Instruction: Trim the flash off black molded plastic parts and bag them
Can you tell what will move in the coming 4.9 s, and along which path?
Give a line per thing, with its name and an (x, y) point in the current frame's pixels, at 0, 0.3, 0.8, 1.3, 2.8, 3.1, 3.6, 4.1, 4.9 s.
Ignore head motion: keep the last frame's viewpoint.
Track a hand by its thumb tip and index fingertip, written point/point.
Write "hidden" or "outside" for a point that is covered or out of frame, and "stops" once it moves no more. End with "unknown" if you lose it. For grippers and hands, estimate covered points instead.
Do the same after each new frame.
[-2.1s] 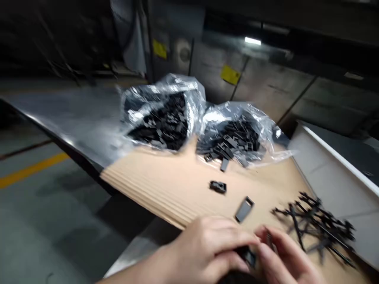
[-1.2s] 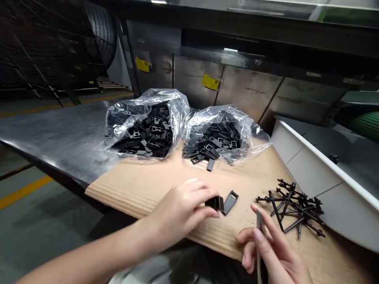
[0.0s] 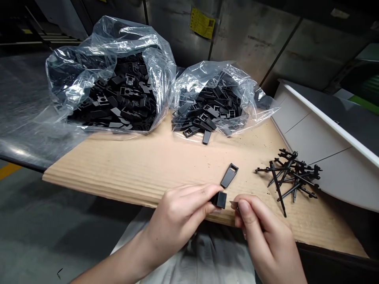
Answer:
black plastic part: (219, 200) (220, 201) (219, 198) (217, 192) (216, 205) (215, 206) (216, 214) (215, 210) (218, 214)
white-handled trimming knife: (237, 207) (231, 205) (241, 224) (254, 248) (251, 214) (232, 213) (233, 208) (234, 213) (254, 236)
left hand: (211, 201)/(226, 193) (213, 203)/(228, 195) (212, 201)/(225, 192) (219, 202)/(224, 191) (222, 211)/(230, 205) (217, 210)/(229, 212) (222, 220)/(233, 220) (208, 204)/(228, 209) (211, 209)/(231, 211)
right hand: (243, 208)/(233, 218) (235, 203)/(229, 218) (239, 204)/(231, 211) (244, 202)/(233, 208) (246, 228)/(236, 203) (234, 225)/(223, 207) (233, 219)/(227, 203) (237, 222)/(229, 230) (234, 230)/(230, 226)

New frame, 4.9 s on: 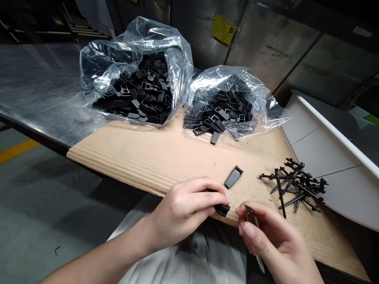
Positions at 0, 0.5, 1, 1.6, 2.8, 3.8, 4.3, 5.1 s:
black plastic part: (221, 208) (159, 74) hidden hidden hidden hidden hidden hidden
flat black plastic lever part: (233, 177) (233, 177) (227, 184) (219, 193) (222, 192) (216, 191) (218, 191) (243, 204)
white-handled trimming knife: (253, 233) hidden hidden (246, 202) (234, 202) (263, 229) (268, 230) (272, 234)
left hand: (214, 203)/(233, 207) (165, 85)/(170, 77) (243, 193)/(231, 173) (214, 191)/(221, 194) (214, 194)/(219, 200) (213, 182)/(215, 191) (213, 183)/(216, 190) (237, 196)/(238, 181)

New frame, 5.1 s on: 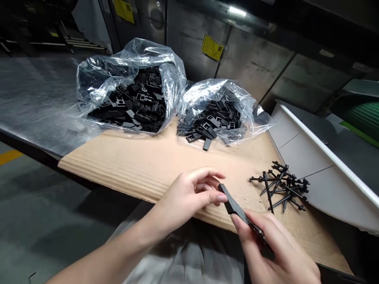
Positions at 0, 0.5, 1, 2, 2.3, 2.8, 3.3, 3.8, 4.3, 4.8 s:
flat black plastic lever part: (232, 205) (223, 195) (224, 196) (227, 200) (227, 201) (226, 201) (220, 194) (219, 193) (219, 193) (219, 202)
white-handled trimming knife: (259, 233) (244, 213) (234, 211) (235, 214) (236, 210) (249, 226) (237, 206) (231, 205) (234, 231) (241, 223)
left hand: (227, 198)/(229, 184) (224, 199)/(230, 201) (222, 197)/(231, 195) (227, 200)/(235, 202) (226, 200)/(234, 201) (226, 200)/(235, 200) (221, 194)/(233, 195) (219, 193)/(229, 194) (217, 193)/(229, 191) (221, 192)/(225, 209)
right hand: (237, 219)/(236, 219) (240, 225)/(234, 201) (236, 222)/(230, 207) (235, 226)/(230, 216) (236, 222)/(230, 212) (251, 220)/(241, 214) (235, 215)/(231, 206) (229, 212)/(219, 210) (229, 209)/(222, 224) (230, 197)/(226, 196)

